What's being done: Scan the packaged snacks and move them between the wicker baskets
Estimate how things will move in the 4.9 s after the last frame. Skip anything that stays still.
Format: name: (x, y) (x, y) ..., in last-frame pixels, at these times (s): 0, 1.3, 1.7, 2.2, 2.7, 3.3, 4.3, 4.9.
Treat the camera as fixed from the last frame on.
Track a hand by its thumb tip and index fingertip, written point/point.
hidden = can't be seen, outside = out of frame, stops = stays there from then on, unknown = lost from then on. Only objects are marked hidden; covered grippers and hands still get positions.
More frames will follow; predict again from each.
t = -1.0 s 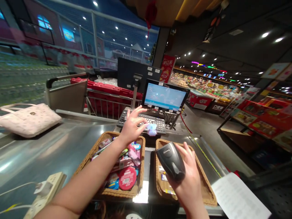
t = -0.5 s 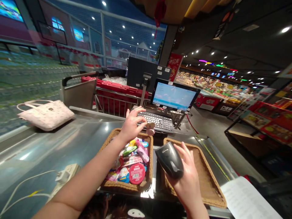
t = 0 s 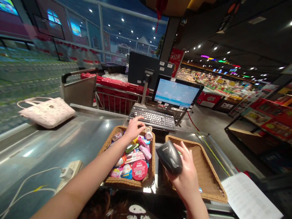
black barcode scanner: (170, 158) (174, 156) (212, 164) (225, 167) (228, 167) (219, 159) (173, 154) (160, 154)
orange striped candy tube: hidden hidden (179, 170) (179, 170) (186, 171) (185, 139) (148, 124) (137, 127)
left hand: (145, 127)/(145, 129) (163, 143)/(164, 142) (181, 151)/(181, 151) (182, 170)/(185, 171) (190, 170)/(190, 164) (185, 138)/(186, 138) (143, 127)/(144, 125) (129, 131)/(130, 129)
right hand: (169, 164)/(169, 152) (175, 164)/(173, 151) (211, 171)/(216, 156) (222, 173)/(227, 160) (223, 170)/(230, 160) (216, 164)/(222, 150) (172, 161)/(171, 147) (160, 162)/(158, 148)

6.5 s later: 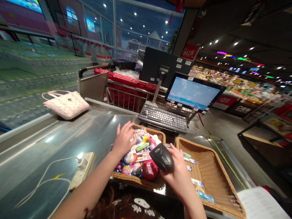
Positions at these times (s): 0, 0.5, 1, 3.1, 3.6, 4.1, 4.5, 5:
black barcode scanner: (162, 158) (161, 157) (162, 156) (239, 176) (240, 178) (240, 178) (238, 178) (237, 178)
white stick packet with purple ends: (197, 182) (197, 182) (197, 182) (197, 182) (199, 177) (201, 171) (202, 165) (207, 160)
left hand: (134, 137)/(135, 135) (135, 138)/(134, 137) (134, 141)/(131, 144) unknown
right hand: (163, 166)/(160, 154) (162, 165)/(159, 153) (163, 165)/(160, 153) (236, 182)/(240, 171) (239, 185)/(240, 172) (238, 185)/(241, 172) (237, 186)/(240, 172) (237, 188)/(238, 172)

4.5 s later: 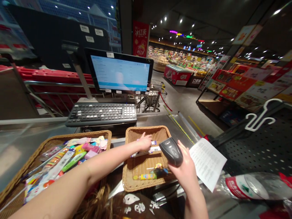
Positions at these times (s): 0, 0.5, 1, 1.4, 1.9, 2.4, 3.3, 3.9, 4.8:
black barcode scanner: (171, 151) (169, 153) (160, 156) (142, 158) (119, 161) (102, 166) (91, 169) (122, 164) (179, 156)
white stick packet with purple ends: (153, 149) (150, 144) (140, 140) (122, 136) (96, 136) (79, 143) (69, 147) (59, 148) (59, 148)
left hand: (148, 148)/(150, 149) (145, 143)/(145, 144) (133, 138)/(132, 140) (114, 134)/(112, 137) (87, 135)/(86, 139) (68, 143)/(69, 147) (63, 147)/(66, 149) (101, 143)/(103, 142) (156, 164)/(157, 160)
right hand: (171, 160)/(172, 146) (170, 163)/(170, 147) (163, 165)/(161, 149) (147, 169)/(142, 152) (123, 171)/(116, 156) (106, 175)/(100, 160) (94, 179)/(88, 164) (125, 175)/(122, 157) (175, 162)/(180, 150)

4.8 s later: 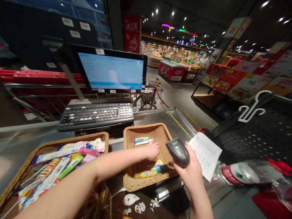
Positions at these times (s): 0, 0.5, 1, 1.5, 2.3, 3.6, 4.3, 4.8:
black barcode scanner: (178, 152) (177, 149) (178, 151) (177, 151) (178, 153) (177, 153) (160, 150) (146, 151)
blue bottle-shaped candy: (159, 168) (155, 162) (150, 156) (149, 157) (155, 163) (138, 156) (126, 139) (124, 147)
right hand: (175, 159)/(179, 146) (175, 156)/(177, 145) (176, 158)/(178, 146) (175, 159)/(177, 146) (176, 160)/(179, 148) (177, 161)/(177, 147) (161, 157)/(159, 141) (149, 159)/(146, 143)

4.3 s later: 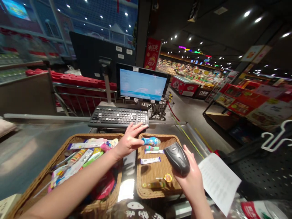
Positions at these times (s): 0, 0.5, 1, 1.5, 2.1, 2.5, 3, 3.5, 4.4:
black barcode scanner: (177, 159) (164, 158) (165, 156) (168, 157) (173, 161) (164, 156) (161, 157) (152, 166) (147, 173)
blue bottle-shaped candy: (151, 142) (144, 150) (143, 149) (145, 155) (146, 139) (144, 147) (142, 152) (140, 143) (128, 146)
left hand: (143, 144)/(143, 146) (139, 143)/(138, 147) (137, 146)/(134, 149) (145, 148)/(143, 151) (142, 131)/(142, 135) (138, 141)/(137, 145) (131, 153)/(128, 156) (120, 149)/(129, 152) (99, 155)/(111, 157)
right hand: (177, 167)/(178, 151) (166, 166)/(165, 150) (166, 165)/(166, 148) (168, 166)/(169, 149) (174, 169)/(174, 153) (166, 165)/(165, 149) (162, 167)/(160, 151) (154, 174)/(151, 156) (148, 182)/(142, 161)

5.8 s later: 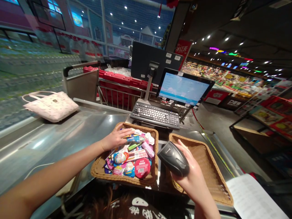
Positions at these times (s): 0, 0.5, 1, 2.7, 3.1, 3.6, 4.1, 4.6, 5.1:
black barcode scanner: (173, 159) (198, 159) (238, 172) (244, 170) (239, 168) (220, 163) (191, 161) (178, 161) (170, 157)
green and pink candy pack: (176, 149) (176, 149) (176, 149) hidden (191, 156) (186, 137) (165, 127) (154, 127) (146, 127)
left hand: (127, 141)/(127, 143) (143, 140)/(141, 139) (183, 147)/(185, 145) unknown
right hand: (173, 167)/(172, 148) (196, 167)/(196, 150) (233, 177)/(238, 161) (238, 174)/(243, 160) (234, 173)/(239, 158) (219, 170)/(221, 151) (194, 170)/(190, 151) (179, 168)/(175, 151) (172, 165)/(169, 149)

